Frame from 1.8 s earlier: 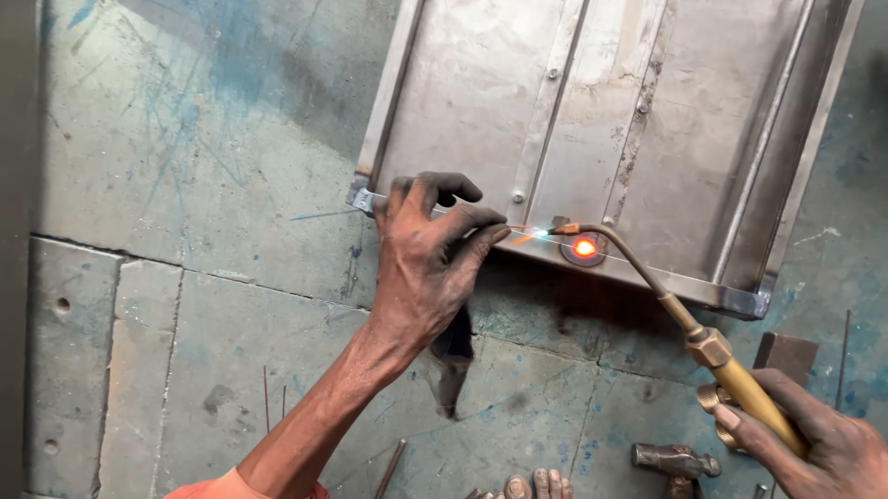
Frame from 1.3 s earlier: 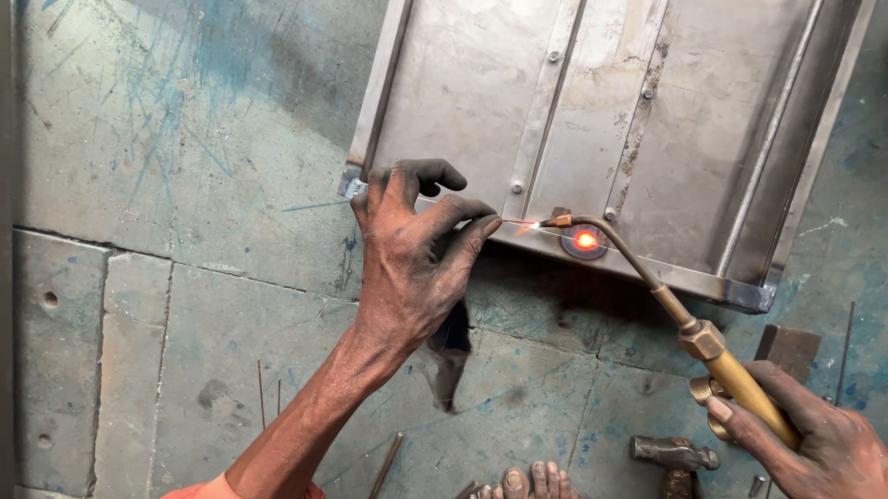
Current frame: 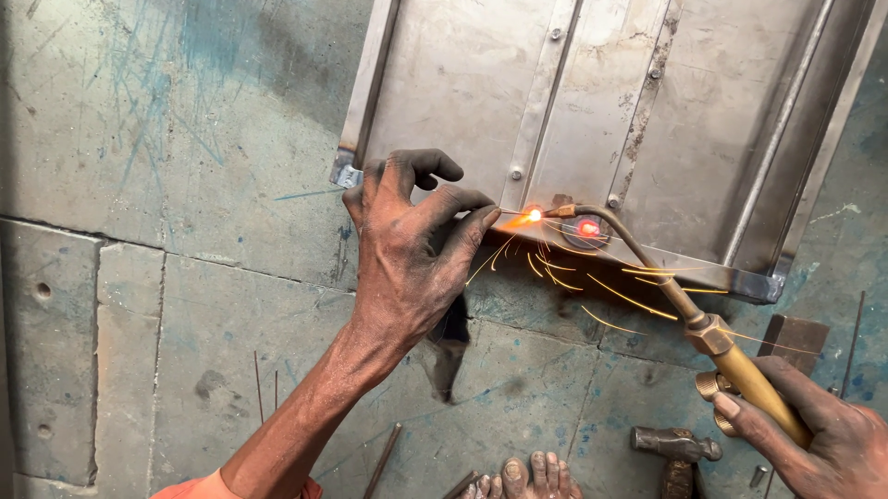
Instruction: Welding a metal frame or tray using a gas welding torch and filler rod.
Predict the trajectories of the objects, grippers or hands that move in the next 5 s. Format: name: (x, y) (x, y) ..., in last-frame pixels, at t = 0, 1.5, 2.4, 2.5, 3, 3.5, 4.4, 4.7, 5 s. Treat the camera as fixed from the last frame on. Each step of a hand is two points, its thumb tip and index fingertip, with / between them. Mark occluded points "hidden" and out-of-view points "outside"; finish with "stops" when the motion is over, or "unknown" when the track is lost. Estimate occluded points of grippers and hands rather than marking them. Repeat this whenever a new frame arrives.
left hand: (493, 228)/(484, 209) (519, 240)/(508, 223) (517, 236)/(503, 216) (518, 234)/(506, 217) (517, 233)/(503, 216) (512, 231)/(499, 214) (514, 230)/(501, 213) stops
right hand: (723, 405)/(739, 374) (713, 430)/(742, 392) (710, 427)/(742, 388) (713, 429)/(743, 390) (711, 429)/(746, 386) (712, 432)/(744, 392) stops

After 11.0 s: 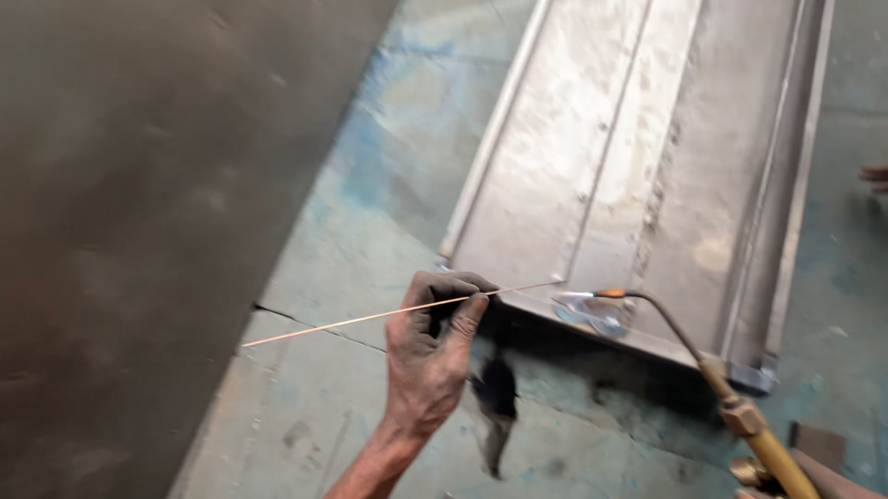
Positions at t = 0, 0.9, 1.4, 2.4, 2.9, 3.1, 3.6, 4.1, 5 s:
brass gas welding torch: hidden (711, 435) (713, 435) (712, 436) (723, 434) (738, 432) (729, 439) stops
long copper filler rod: (400, 312) (393, 305) (392, 300) (390, 297) (393, 296) (392, 296) (390, 296) (391, 299) (404, 300)
left hand: (475, 297)/(471, 292) (480, 307)/(477, 299) (483, 307)/(480, 300) (484, 303)/(478, 297) (487, 303)/(483, 296) (488, 304)/(483, 298) (512, 306)/(504, 291) (500, 305)/(493, 296) (498, 304)/(489, 297)

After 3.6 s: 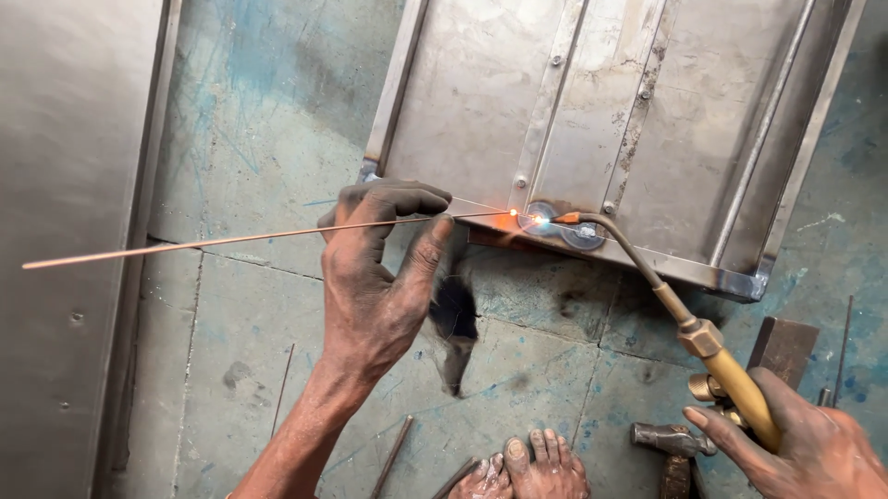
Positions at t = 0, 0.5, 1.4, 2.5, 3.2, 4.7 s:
long copper filler rod: (268, 236) (268, 240) (290, 241) (290, 238) (291, 232) (293, 230)
left hand: (453, 232)/(442, 210) (436, 233)/(426, 219) (433, 230)/(421, 221) (435, 229)/(423, 219) (430, 224)/(420, 214) (427, 231)/(420, 217)

